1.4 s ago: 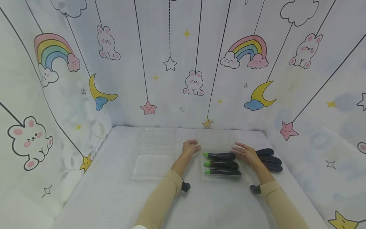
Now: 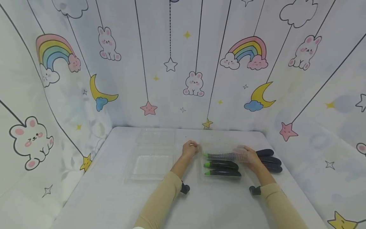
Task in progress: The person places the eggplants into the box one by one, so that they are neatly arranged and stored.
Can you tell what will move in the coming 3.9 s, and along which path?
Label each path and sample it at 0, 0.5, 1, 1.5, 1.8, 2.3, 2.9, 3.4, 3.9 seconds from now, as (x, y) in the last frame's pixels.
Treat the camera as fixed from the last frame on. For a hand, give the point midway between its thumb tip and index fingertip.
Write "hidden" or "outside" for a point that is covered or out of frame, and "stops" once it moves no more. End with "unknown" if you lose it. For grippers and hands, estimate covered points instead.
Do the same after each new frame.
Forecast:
left hand: (199, 148) (199, 149) (199, 149) (199, 149) (198, 148) (198, 154) (198, 162) (200, 170) (202, 176)

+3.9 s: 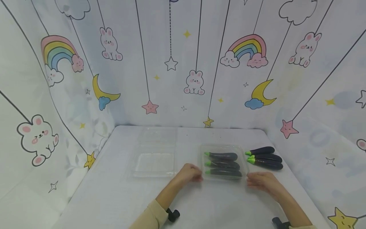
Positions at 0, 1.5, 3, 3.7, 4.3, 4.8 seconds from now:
clear clamshell box with three eggplants: (222, 163) (222, 162) (223, 151) stops
left hand: (203, 173) (203, 172) (204, 160) (199, 160) (191, 160) (168, 152)
right hand: (250, 177) (250, 175) (249, 163) (257, 161) (269, 163) (271, 164)

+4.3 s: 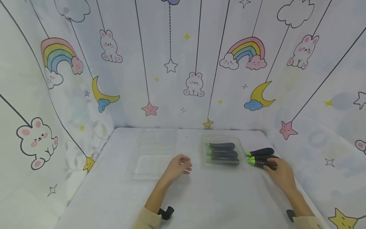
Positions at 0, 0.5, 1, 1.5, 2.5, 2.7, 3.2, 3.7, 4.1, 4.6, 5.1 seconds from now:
purple eggplant with green stem: (265, 165) (265, 164) (265, 164) (265, 165) (268, 160) (269, 158) (260, 153) (243, 150) (235, 149) (229, 147) (220, 146)
left hand: (191, 162) (169, 154) (143, 155) (130, 159) (134, 160) stops
right hand: (269, 164) (271, 165) (270, 166) (271, 167) (275, 164) (273, 162) (263, 156) (246, 152) (239, 151) (232, 150) (224, 148)

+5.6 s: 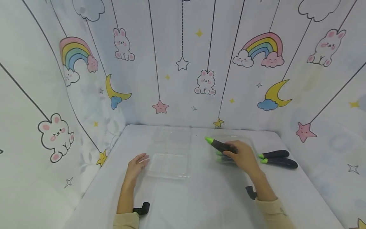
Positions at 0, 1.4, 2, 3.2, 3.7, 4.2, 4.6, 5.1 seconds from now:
purple eggplant with green stem: (222, 147) (198, 146) (183, 147) (174, 153) stops
right hand: (226, 148) (201, 147) (187, 149) (177, 154) (180, 155) (180, 153) (184, 148) (194, 142)

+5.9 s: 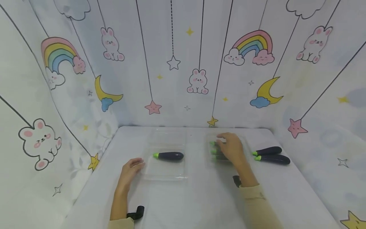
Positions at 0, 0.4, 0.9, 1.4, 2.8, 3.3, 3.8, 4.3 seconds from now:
right hand: (219, 139) (234, 139) (251, 139) (263, 144) (280, 159) (280, 160) (279, 157) (278, 154)

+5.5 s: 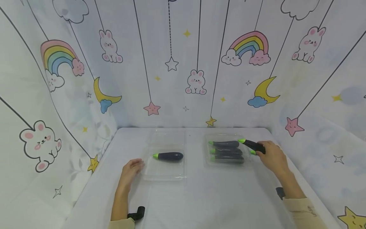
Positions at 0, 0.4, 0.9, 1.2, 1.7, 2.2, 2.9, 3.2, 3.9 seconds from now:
purple eggplant with green stem: (256, 146) (249, 146) (243, 145) (236, 144) (221, 142) (211, 142) (203, 143) (198, 144) (188, 146)
right hand: (260, 148) (254, 148) (248, 147) (241, 146) (227, 144) (216, 143) (207, 145) (203, 146) (193, 148)

